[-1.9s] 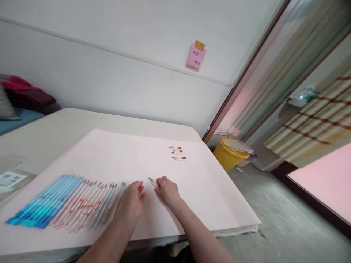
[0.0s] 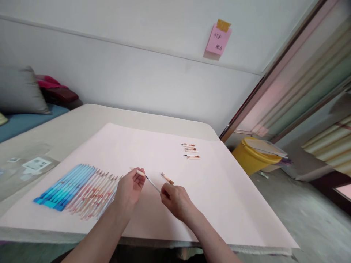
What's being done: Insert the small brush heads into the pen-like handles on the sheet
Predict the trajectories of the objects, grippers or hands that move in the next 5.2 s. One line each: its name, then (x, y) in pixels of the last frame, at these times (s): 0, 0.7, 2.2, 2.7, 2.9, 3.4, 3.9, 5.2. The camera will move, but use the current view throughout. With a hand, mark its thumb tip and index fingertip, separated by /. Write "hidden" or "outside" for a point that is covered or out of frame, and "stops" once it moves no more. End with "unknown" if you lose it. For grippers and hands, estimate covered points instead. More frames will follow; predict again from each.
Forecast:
cream pen barrel with pointed tip: (138, 172) (152, 177) (142, 173) (141, 173) (143, 173) (146, 174) (147, 173) (150, 171)
tan pen half with brown end: (167, 179) (167, 179) (166, 178) (161, 182) (162, 183) (161, 184) (159, 187) (158, 186)
thin white refill with dark tip: (154, 186) (159, 184) (153, 178) (151, 178) hidden hidden hidden hidden
left hand: (139, 169)/(138, 169) (156, 176)/(156, 177) (144, 172)/(143, 173) (142, 170)/(141, 172) (144, 170)/(143, 172) (148, 169)/(148, 173) (149, 169)/(150, 171) (153, 170)/(152, 167)
right hand: (165, 193)/(162, 195) (165, 188)/(163, 190) (171, 181)/(169, 181) (167, 185)/(165, 187) (167, 185)/(166, 189) (166, 186)/(164, 190) (163, 190)/(161, 193) (159, 190)/(159, 196)

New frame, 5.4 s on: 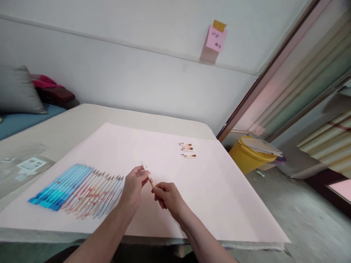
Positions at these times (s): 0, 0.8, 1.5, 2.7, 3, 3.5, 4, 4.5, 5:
tan pen half with brown end: (153, 185) (152, 185) (152, 185) (148, 188) (149, 189) (148, 188) (149, 192) (149, 190) (157, 183)
right hand: (155, 189)/(153, 194) (154, 189)/(152, 194) (154, 189)/(152, 195) (152, 205)/(147, 193) (152, 204)/(148, 193) (150, 207)/(147, 193) (149, 206)/(149, 191) (149, 193)/(148, 192) (158, 183)/(157, 191)

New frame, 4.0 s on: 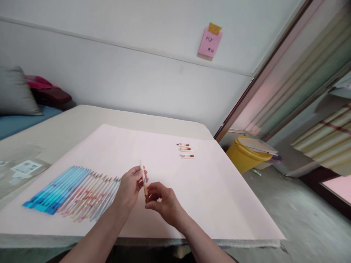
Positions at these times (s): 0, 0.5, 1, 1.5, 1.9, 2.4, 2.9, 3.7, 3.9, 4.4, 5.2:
cream pen barrel with pointed tip: (143, 172) (142, 174) (145, 170) (144, 172) (148, 172) (147, 176) (147, 174) (139, 176) (141, 177) (142, 165) (142, 165)
tan pen half with brown end: (146, 193) (147, 191) (155, 184) (155, 184) (156, 183) (155, 185) (156, 184) (162, 185) (164, 185) (168, 186) (155, 180)
thin white refill with dark tip: hidden hidden hidden hidden hidden hidden hidden (150, 178) (152, 179) (153, 164) (153, 164)
left hand: (145, 169)/(145, 168) (144, 170)/(144, 170) (153, 175)/(152, 172) (152, 175)/(151, 176) (149, 171)/(149, 168) (151, 174)/(148, 177) (151, 174)/(150, 172) (142, 173)/(137, 173) (144, 176)/(137, 172) (154, 181)/(152, 180) (158, 179)/(159, 180)
right hand: (147, 207)/(147, 191) (147, 193)/(146, 193) (156, 183)/(155, 192) (157, 182)/(156, 190) (157, 183)/(156, 191) (155, 186)/(154, 194) (156, 186)/(155, 194) (164, 184)/(169, 191) (169, 181)/(172, 188) (167, 175)/(164, 179) (184, 165)/(183, 160)

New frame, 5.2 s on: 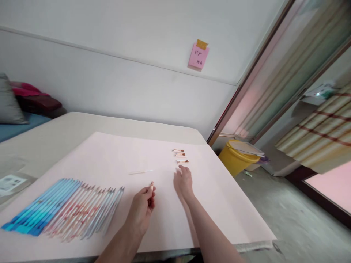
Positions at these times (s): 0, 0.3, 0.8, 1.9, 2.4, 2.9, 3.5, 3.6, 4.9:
cream pen barrel with pointed tip: (137, 172) (137, 172) (137, 172) (137, 172) (137, 172) (137, 172) (137, 172) (137, 172) (145, 171)
tan pen half with brown end: (151, 189) (152, 190) (154, 189) (145, 187) (143, 184) (154, 185) (155, 186) (153, 184) (169, 171)
left hand: (154, 188)/(155, 189) (154, 189)/(156, 188) (156, 189)/(157, 188) (147, 186)/(148, 184) (146, 182)/(146, 182) (157, 186)/(157, 187) (157, 186)/(159, 187) (155, 184)/(156, 184) (144, 170)/(144, 171)
right hand: (179, 172)/(178, 167) (181, 170)/(179, 166) (184, 170)/(181, 168) (165, 166)/(162, 165) (153, 163)/(152, 163) (158, 178)/(159, 176) (162, 179)/(159, 179) (164, 179)/(161, 178) (169, 177)/(168, 177)

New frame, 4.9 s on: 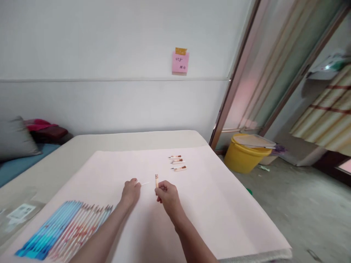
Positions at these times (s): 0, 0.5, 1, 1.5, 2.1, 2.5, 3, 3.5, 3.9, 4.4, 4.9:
cream pen barrel with pointed tip: (140, 184) (138, 187) (133, 188) (127, 189) (124, 188) (124, 188) (128, 187) (128, 187) (129, 187) (131, 185) (131, 185)
tan pen half with brown end: (157, 183) (159, 181) (146, 201) (140, 205) (141, 201) (137, 202) (139, 201) (138, 202) (138, 202) (140, 199) (138, 205)
thin white refill with dark tip: (146, 183) (141, 195) (138, 195) (134, 196) (131, 194) hidden hidden hidden hidden hidden hidden
right hand: (158, 190)/(157, 190) (162, 189)/(161, 189) (154, 208)/(151, 210) (144, 210)/(141, 213) (142, 205)/(140, 207) (138, 206)/(137, 210) (137, 206)/(136, 206) (136, 205)/(138, 214) (136, 204)/(136, 211) stops

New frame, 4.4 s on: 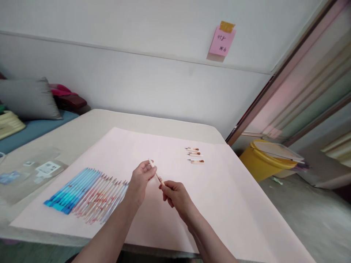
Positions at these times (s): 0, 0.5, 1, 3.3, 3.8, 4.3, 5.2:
cream pen barrel with pointed tip: (153, 166) (154, 166) (151, 166) hidden (136, 191) stops
tan pen half with brown end: (161, 182) (162, 187) (158, 187) hidden (126, 210) stops

